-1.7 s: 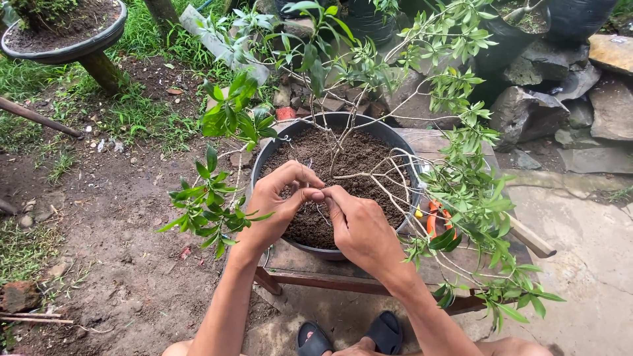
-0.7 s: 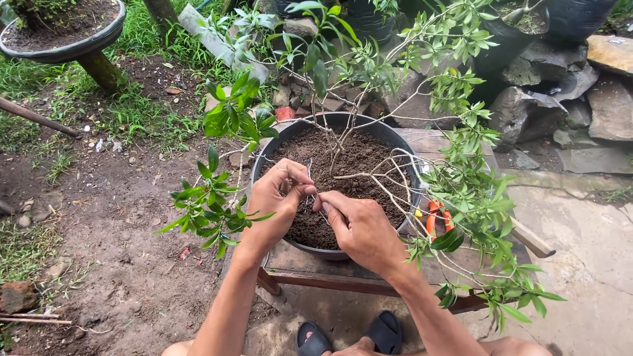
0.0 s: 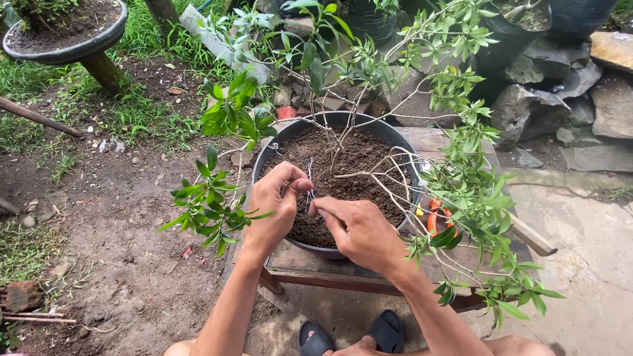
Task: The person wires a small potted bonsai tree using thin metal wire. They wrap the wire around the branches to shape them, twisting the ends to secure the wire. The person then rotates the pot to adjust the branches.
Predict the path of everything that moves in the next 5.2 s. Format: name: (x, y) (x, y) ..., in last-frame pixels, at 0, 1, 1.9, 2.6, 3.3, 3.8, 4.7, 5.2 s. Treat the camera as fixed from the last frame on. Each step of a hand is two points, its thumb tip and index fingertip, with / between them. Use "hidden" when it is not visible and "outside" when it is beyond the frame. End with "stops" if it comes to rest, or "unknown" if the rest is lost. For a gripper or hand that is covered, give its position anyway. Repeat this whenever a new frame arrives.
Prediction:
left hand: (306, 174)/(311, 189) (318, 184)/(313, 188) (318, 183)/(310, 190) (319, 187)/(314, 191) (312, 174)/(315, 173) (312, 182)/(315, 180) (316, 179)/(318, 183) (320, 176)/(309, 200)
right hand: (323, 209)/(306, 210) (327, 196)/(313, 204) (323, 199)/(306, 212) (325, 200)/(308, 214) (327, 201)/(312, 210) (327, 193)/(314, 203) stops

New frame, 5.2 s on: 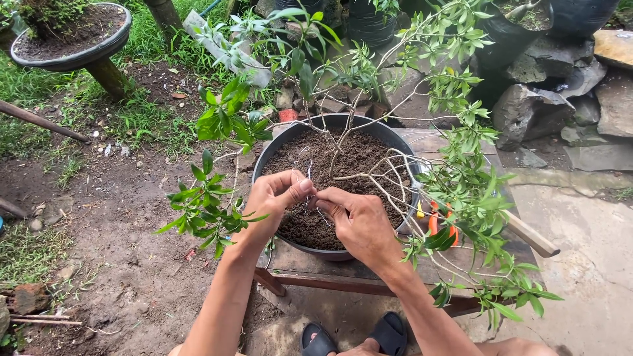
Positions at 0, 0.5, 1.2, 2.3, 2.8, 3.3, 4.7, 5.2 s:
left hand: (317, 178)/(307, 202) (319, 186)/(318, 184) (315, 183)/(313, 181) (304, 179)/(303, 177) (292, 174)/(298, 177) (291, 175)/(297, 182) (295, 165)/(306, 158) (289, 166)/(294, 165)
right hand: (321, 197)/(307, 205) (322, 194)/(311, 207) (320, 194)/(307, 200) (318, 204)/(305, 205) (317, 205)/(303, 211) (314, 212)/(305, 218) (315, 212)/(307, 225) (314, 218)/(308, 233)

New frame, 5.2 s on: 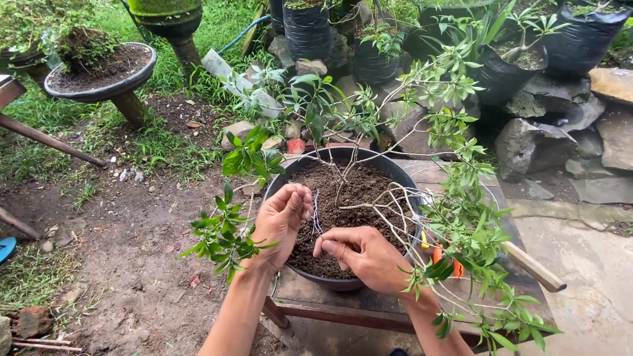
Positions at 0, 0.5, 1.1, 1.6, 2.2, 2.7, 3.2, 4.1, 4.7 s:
right hand: (322, 244)/(316, 259) (318, 250)/(314, 263) (325, 232)/(315, 237) (330, 225)/(318, 211) (323, 235)/(311, 230) (325, 235)/(315, 236) (330, 231)/(321, 242) (332, 233)/(321, 239) (327, 242)/(314, 234)

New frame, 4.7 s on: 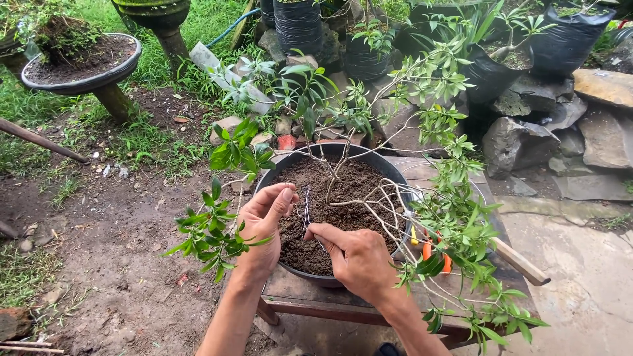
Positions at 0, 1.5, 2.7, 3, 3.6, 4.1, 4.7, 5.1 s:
left hand: (290, 194)/(292, 187) (292, 187)/(302, 190) (293, 190)/(290, 182) (295, 190)/(295, 180) (301, 194)/(309, 186) (303, 203)/(309, 204) (301, 210)/(309, 211) (302, 215)/(307, 219)
right hand: (319, 240)/(306, 233) (323, 238)/(308, 231) (336, 220)/(326, 209) (332, 196)/(316, 186) (324, 189)/(312, 191) (319, 194)/(309, 199) (316, 197)/(306, 203) (317, 198)/(305, 203)

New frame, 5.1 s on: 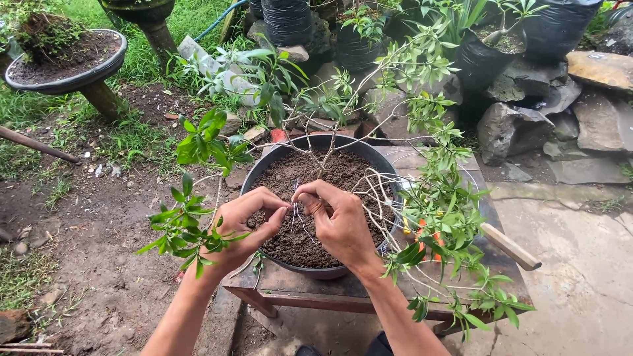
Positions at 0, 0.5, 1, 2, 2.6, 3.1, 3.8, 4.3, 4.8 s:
left hand: (286, 209)/(291, 213) (286, 210)/(290, 219) (286, 212)/(285, 223) (273, 199)/(273, 201) (275, 185)/(281, 183) (284, 195)/(282, 193) (286, 196)/(285, 199) (293, 200)/(292, 208) (291, 200)/(291, 205)
right hand: (301, 191)/(289, 196) (301, 193)/(289, 198) (301, 194)/(289, 199) (291, 219)/(288, 232) (291, 206)/(289, 222) (294, 203)/(288, 220) (299, 202)/(297, 220) (305, 198)/(297, 212) (309, 196)/(294, 202)

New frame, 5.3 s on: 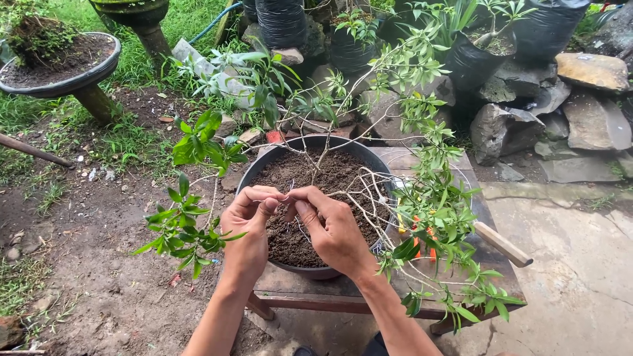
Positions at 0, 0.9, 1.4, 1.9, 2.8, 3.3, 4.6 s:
left hand: (277, 194)/(276, 200) (275, 191)/(275, 200) (291, 195)/(286, 192) (287, 193)/(282, 199) (285, 194)/(279, 202) (288, 188)/(286, 197) (282, 191)/(278, 197)
right hand: (297, 199)/(279, 199) (292, 209)/(280, 224) (295, 204)/(287, 218) (294, 204)/(289, 226) (289, 206)/(279, 222) (293, 204)/(288, 230) (302, 198)/(292, 203)

